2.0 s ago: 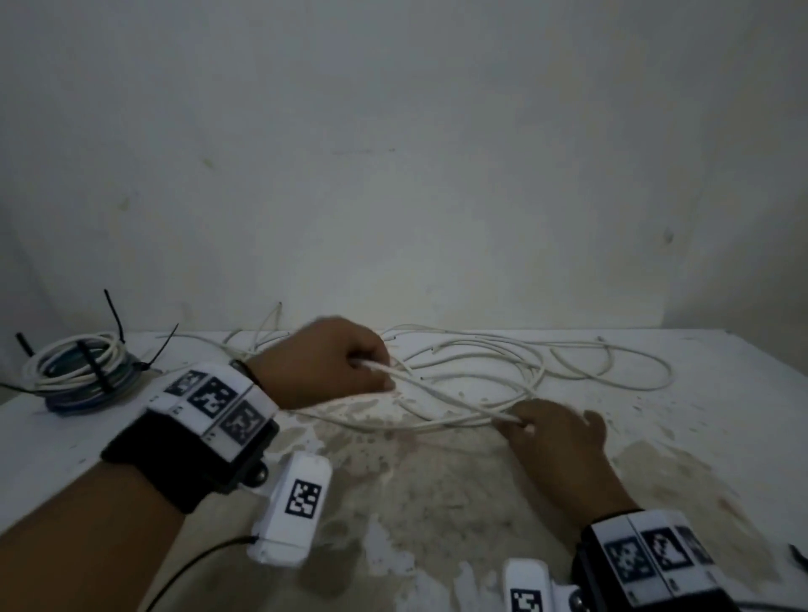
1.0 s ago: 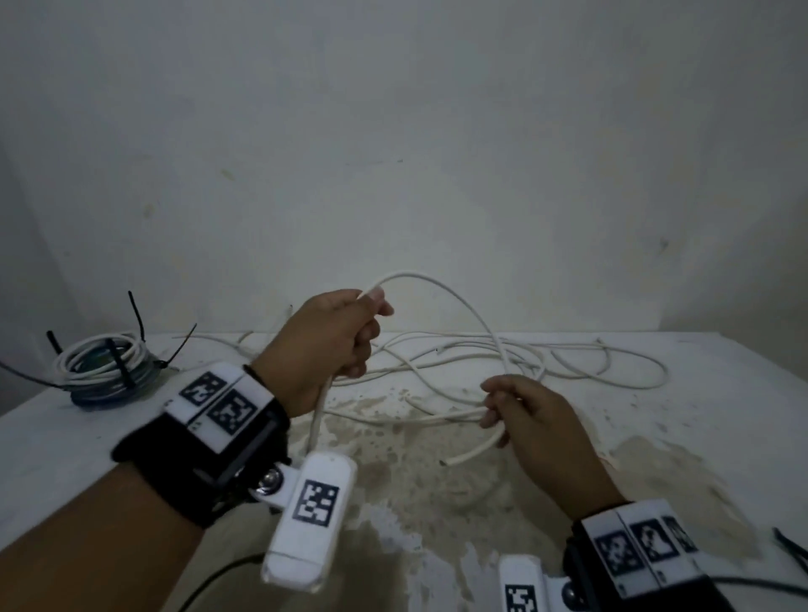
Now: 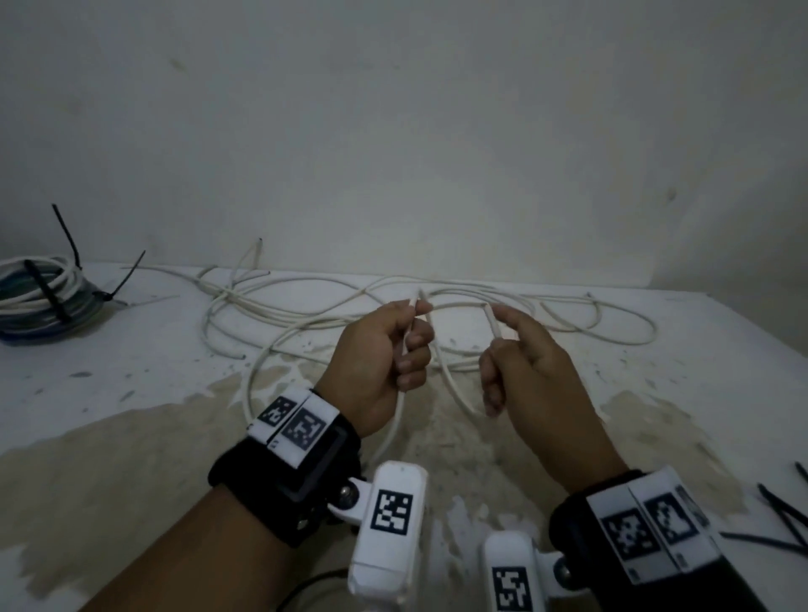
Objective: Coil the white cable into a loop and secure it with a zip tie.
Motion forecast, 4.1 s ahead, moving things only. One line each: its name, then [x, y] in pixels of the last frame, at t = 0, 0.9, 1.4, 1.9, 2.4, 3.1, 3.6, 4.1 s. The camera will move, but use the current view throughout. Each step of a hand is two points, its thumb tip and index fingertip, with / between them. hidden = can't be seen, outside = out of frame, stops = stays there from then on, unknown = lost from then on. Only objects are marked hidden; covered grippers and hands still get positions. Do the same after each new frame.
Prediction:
white cable: [410, 353] [497, 367] [550, 372] [533, 365] [466, 338] [497, 298] [501, 334] [413, 294]
left hand: [413, 310]/[430, 310] [492, 376]/[503, 361] [517, 388]/[523, 404] [463, 372]/[455, 391] [371, 263]/[344, 288] [479, 319]/[521, 312] [479, 330]/[512, 311] [370, 255]/[376, 276]
right hand: [496, 335]/[476, 313] [512, 317]/[485, 337] [612, 285]/[571, 293] [626, 280]/[600, 297] [581, 282]/[557, 330] [505, 303]/[475, 340] [506, 308]/[480, 338] [463, 232]/[429, 257]

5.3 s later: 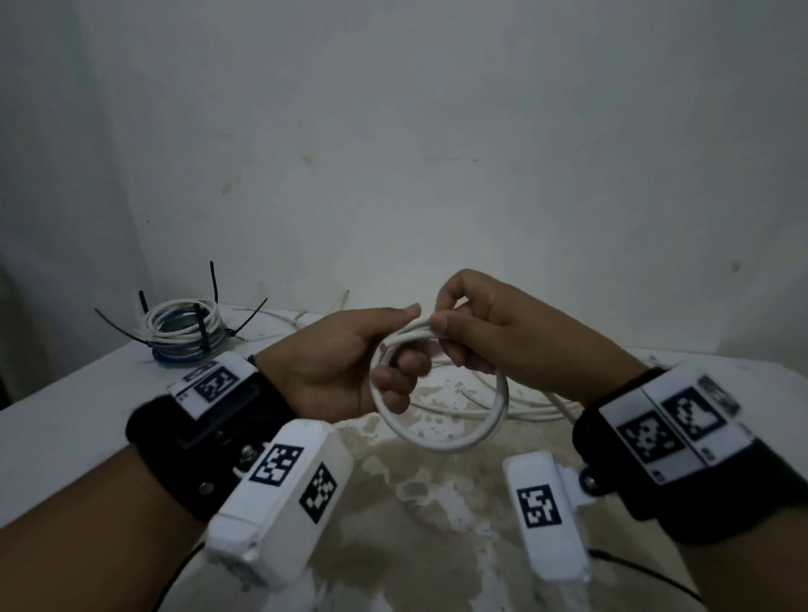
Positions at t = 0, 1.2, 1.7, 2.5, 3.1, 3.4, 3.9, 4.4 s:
white cable: [439, 389] [381, 305] [346, 290] [366, 310] [412, 336] [425, 329] [444, 411] [458, 404]
left hand: [427, 308]/[439, 354] [350, 248]/[360, 266] [319, 247]/[336, 258] [337, 256]/[339, 272] [407, 277]/[429, 301] [430, 305]/[441, 337] [441, 353]/[445, 373] [441, 324]/[463, 371]
right hand: [428, 315]/[436, 330] [504, 355]/[503, 341] [506, 378]/[474, 361] [446, 391]/[444, 397] [431, 347]/[436, 368] [438, 341]/[437, 372] [441, 336]/[431, 327] [464, 334]/[458, 367]

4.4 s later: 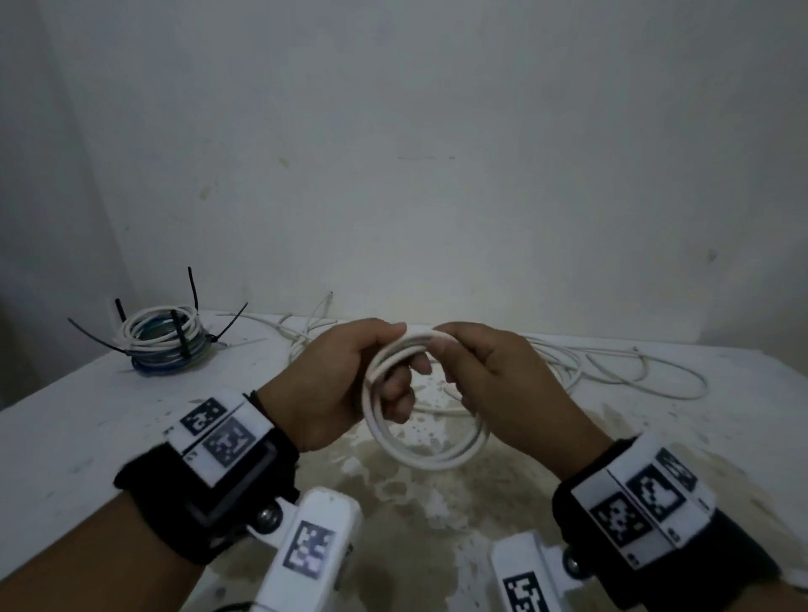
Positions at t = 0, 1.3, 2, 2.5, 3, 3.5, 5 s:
white cable: [424, 401] [645, 524] [628, 539] [585, 499] [568, 479] [512, 439] [487, 449]
black zip tie: hidden hidden hidden outside outside [556, 448] [478, 392]
left hand: [407, 322]/[429, 369] [617, 426]/[645, 461] [601, 462]/[611, 483] [555, 436]/[579, 457] [535, 421]/[549, 431] [482, 395]/[486, 402] [483, 381]/[485, 369]
right hand: [429, 331]/[424, 365] [643, 433]/[635, 458] [644, 443]/[651, 464] outside outside [562, 459]/[557, 474] [500, 381]/[499, 367]

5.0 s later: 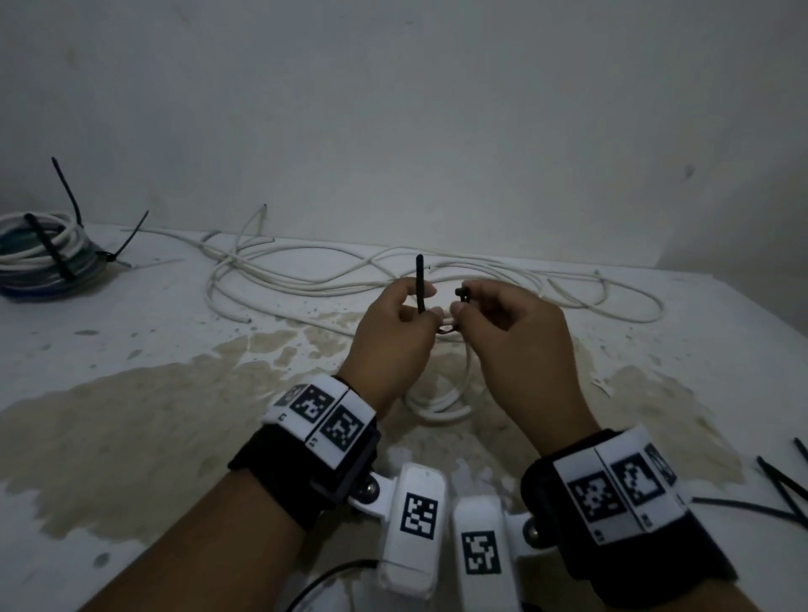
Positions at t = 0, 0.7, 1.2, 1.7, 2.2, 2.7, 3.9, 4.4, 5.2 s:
white cable: [438, 379] [451, 385] [450, 387] [452, 385] [460, 382] [467, 375] [470, 393] [467, 402] [480, 401]
black zip tie: [429, 315] [464, 314] [463, 317] [466, 314] [473, 323] [471, 324] [487, 307] [497, 309] [498, 303]
left hand: [437, 303]/[439, 289] [450, 308]/[461, 287] [452, 309]/[461, 287] [454, 310]/[464, 288] [456, 317]/[475, 318] [466, 318]/[477, 332] [487, 313]/[496, 307] [474, 333]/[481, 336] [483, 321]/[494, 319]
right hand: [456, 301]/[455, 284] [484, 291]/[469, 275] [483, 294]/[473, 276] [487, 292]/[477, 274] [474, 305]/[469, 296] [467, 307]/[463, 310] [477, 301]/[475, 309] [472, 308]/[474, 315] [483, 311]/[476, 323]

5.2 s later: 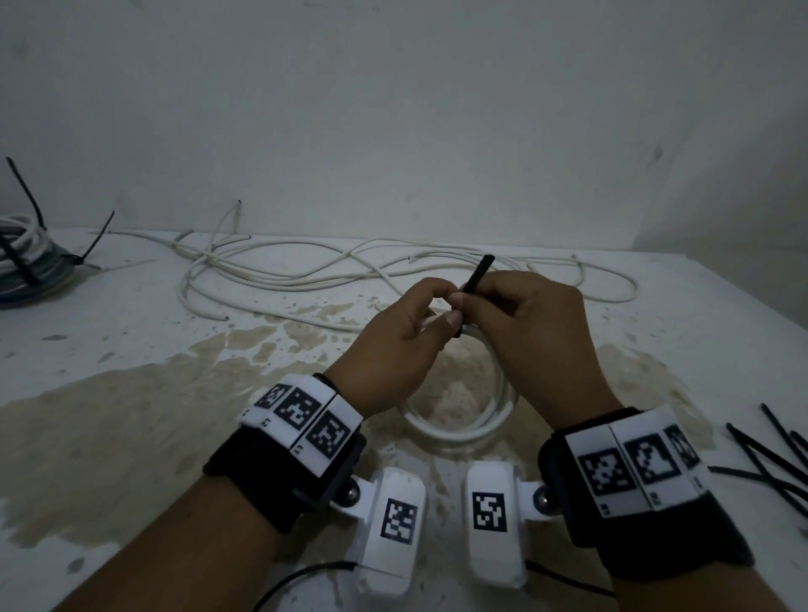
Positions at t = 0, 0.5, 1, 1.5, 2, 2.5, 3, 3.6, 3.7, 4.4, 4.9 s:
white cable: [457, 384] [452, 383] [449, 362] [183, 333] outside outside outside outside outside outside outside
black zip tie: [471, 285] [471, 282] [492, 280] [258, 228] outside outside outside outside outside outside outside
white cable: [326, 326] [326, 326] [326, 326] [326, 326] [326, 326] [326, 326] [326, 326] [326, 326] [326, 326] [326, 326] [324, 285]
left hand: [458, 305]/[469, 302] [460, 311]/[462, 309] [432, 294]/[431, 322] [211, 313]/[256, 308] outside outside outside outside outside [301, 329]/[305, 304] [312, 325]/[306, 320]
right hand: [457, 294]/[450, 306] [455, 294]/[451, 306] [470, 292]/[464, 291] [292, 276]/[286, 282] outside/[53, 300] [179, 300]/[175, 315] [186, 298]/[179, 316] [210, 287]/[201, 305] [227, 279]/[218, 296] [417, 309]/[421, 339] [386, 317]/[385, 311]

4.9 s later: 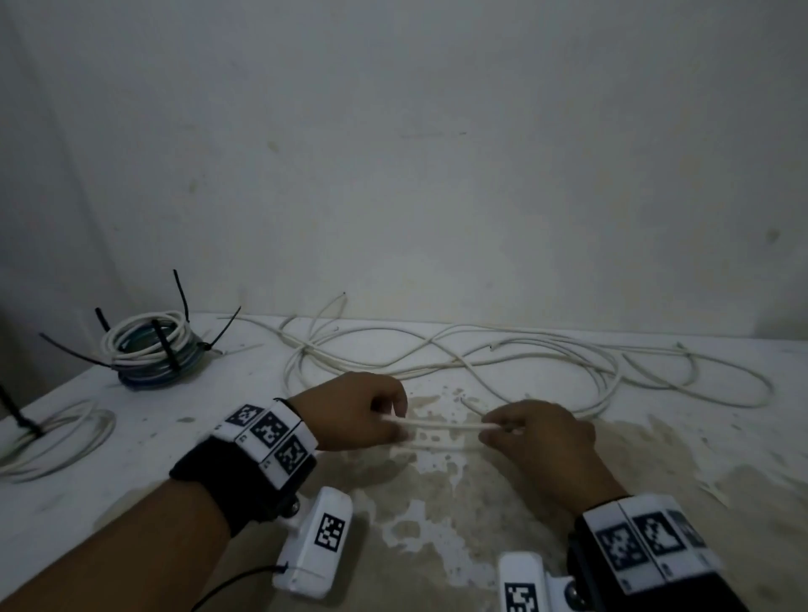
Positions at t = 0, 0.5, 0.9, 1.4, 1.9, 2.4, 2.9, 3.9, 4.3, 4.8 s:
white cable: [444, 425] [427, 297] [441, 172] [506, 30] [506, 223] [429, 323] [490, 468] [520, 370] [510, 369] [534, 366]
left hand: [406, 427]/[400, 420] [309, 286]/[304, 302] [292, 210]/[297, 224] [318, 247]/[334, 266] [426, 246]/[436, 279] [366, 217]/[393, 224] [434, 298]/[462, 301] [515, 346]/[536, 334] [502, 332]/[516, 318] [528, 344]/[539, 332]
right hand: [478, 420]/[476, 412] [553, 333]/[558, 355] [621, 307]/[614, 326] [709, 156]/[687, 165] [574, 256]/[587, 294] [539, 420]/[551, 427] [596, 350]/[591, 333] [523, 352]/[516, 377] [502, 390]/[486, 416] [513, 385]/[493, 412]

